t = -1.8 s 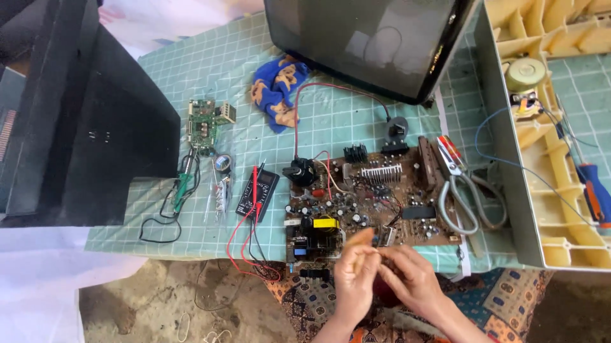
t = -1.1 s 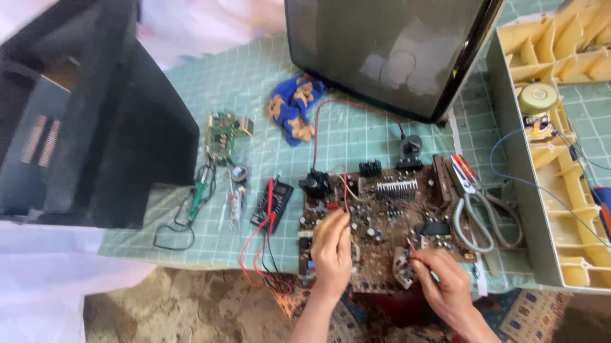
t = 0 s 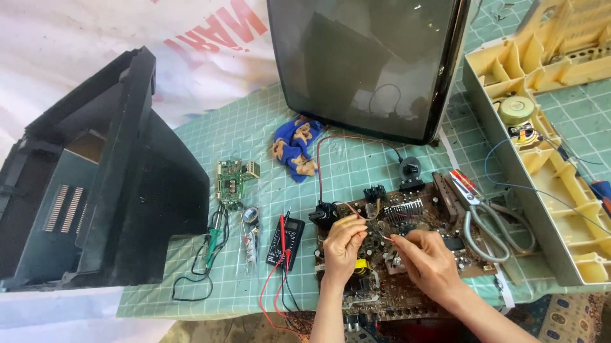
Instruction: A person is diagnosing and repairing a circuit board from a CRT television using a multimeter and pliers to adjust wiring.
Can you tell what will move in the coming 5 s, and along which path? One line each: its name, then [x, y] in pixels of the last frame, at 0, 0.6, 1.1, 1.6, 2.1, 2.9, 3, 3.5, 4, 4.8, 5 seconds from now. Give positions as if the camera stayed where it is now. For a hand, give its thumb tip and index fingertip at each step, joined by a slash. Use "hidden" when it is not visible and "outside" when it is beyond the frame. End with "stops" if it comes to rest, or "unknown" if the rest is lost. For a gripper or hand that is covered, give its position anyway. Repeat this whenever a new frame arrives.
cream-white wire: [347, 207] [347, 207] [347, 207] [347, 207] [347, 207] [355, 227] [358, 227] [366, 226] [375, 225] [373, 225] [373, 220]
short red wire: [355, 212] hidden hidden [349, 227] [362, 211] stops
small circuit board with white socket: [394, 260] hidden hidden [411, 251] [403, 270] stops
left hand: [367, 232]/[366, 227] [374, 233]/[372, 229] [382, 235]/[385, 228] [347, 233]/[347, 225] [360, 248]/[359, 242] [370, 264]/[374, 263] [372, 266]/[375, 262] [382, 272]/[382, 259] [381, 259]/[384, 258] [379, 250]/[390, 252] [377, 247]/[387, 245]
right hand: [401, 248]/[395, 236] [393, 241]/[383, 228] [400, 244]/[395, 235] [421, 261]/[415, 256] [416, 276]/[411, 262] [395, 288]/[388, 271] [387, 290]/[386, 268] [390, 282]/[385, 268] [398, 276]/[392, 273] [397, 269]/[394, 268] [390, 260]/[391, 265]

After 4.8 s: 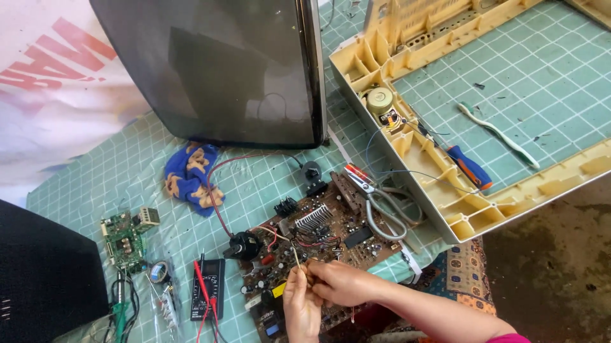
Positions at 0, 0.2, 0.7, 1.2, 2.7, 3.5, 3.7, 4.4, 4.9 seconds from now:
cream-white wire: [291, 244] [290, 239] [288, 239] [287, 240] [259, 247] stops
left hand: [299, 271]/[310, 269] [296, 268]/[306, 262] [301, 270]/[307, 268] [299, 265]/[307, 270] [298, 269]/[299, 265] [287, 270]/[292, 273] [287, 269]/[293, 272] stops
right hand: [315, 288]/[312, 287] [306, 282]/[308, 285] [311, 287]/[308, 293] [306, 282]/[314, 293] [314, 271]/[311, 267] [309, 265]/[301, 257] [307, 263]/[303, 257] [310, 260]/[310, 256] [312, 264]/[308, 261]

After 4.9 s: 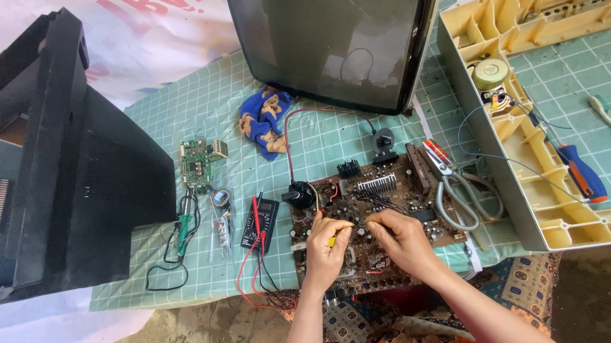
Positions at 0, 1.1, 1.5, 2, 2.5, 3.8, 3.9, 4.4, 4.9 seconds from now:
cream-white wire: [316, 198] [333, 205] [338, 204] [338, 202] [341, 204] [345, 205] [345, 205] [339, 205] [329, 200]
left hand: [351, 229]/[352, 227] [348, 230]/[353, 229] [354, 244]/[349, 230] [349, 248]/[343, 225] [350, 250]/[345, 223] [354, 252]/[350, 225] [353, 252]/[349, 226] [343, 255]/[338, 229] [334, 258]/[336, 229]
right hand: [371, 227]/[367, 223] [373, 249]/[365, 240] [367, 254]/[362, 247] [360, 256]/[357, 246] [352, 244]/[347, 239] [356, 240]/[361, 239] [355, 241]/[359, 239] [356, 238]/[346, 226] [341, 237]/[342, 231]

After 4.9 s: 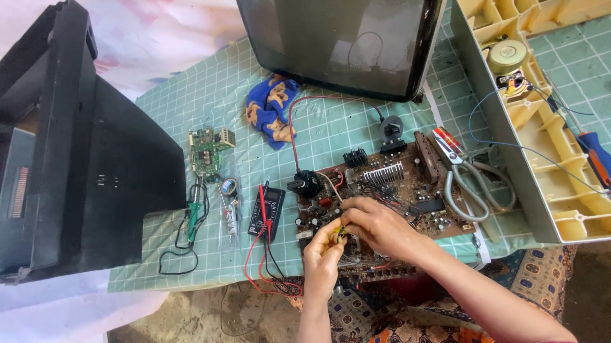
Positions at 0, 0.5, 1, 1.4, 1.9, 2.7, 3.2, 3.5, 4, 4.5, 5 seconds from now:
cream-white wire: [336, 191] [337, 186] [337, 186] [352, 193] [356, 189] [330, 185] stops
small circuit board with white socket: [381, 253] [381, 253] [381, 253] [381, 253] [381, 253] [410, 238] [418, 235] stops
left hand: [341, 250]/[343, 221] [334, 233]/[332, 226] [337, 229]/[338, 223] [355, 235]/[358, 229] [371, 221]/[371, 217] [361, 209]/[360, 207] [349, 205]/[353, 206] stops
right hand: [348, 229]/[350, 223] [347, 222]/[347, 218] [348, 221]/[351, 218] [360, 223]/[360, 220] [383, 227]/[374, 210] [390, 197]/[388, 190] [357, 263]/[350, 253] [363, 215]/[360, 197] [360, 208]/[355, 205] [361, 207]/[357, 209] [358, 208]/[353, 203]

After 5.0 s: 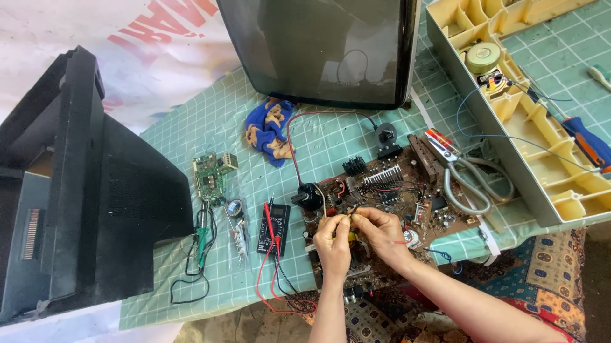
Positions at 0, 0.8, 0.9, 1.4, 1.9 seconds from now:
right hand: [356, 220]/[351, 215] [354, 228]/[349, 215] [354, 244]/[350, 222] [372, 220]/[360, 211] [369, 220]/[368, 219]

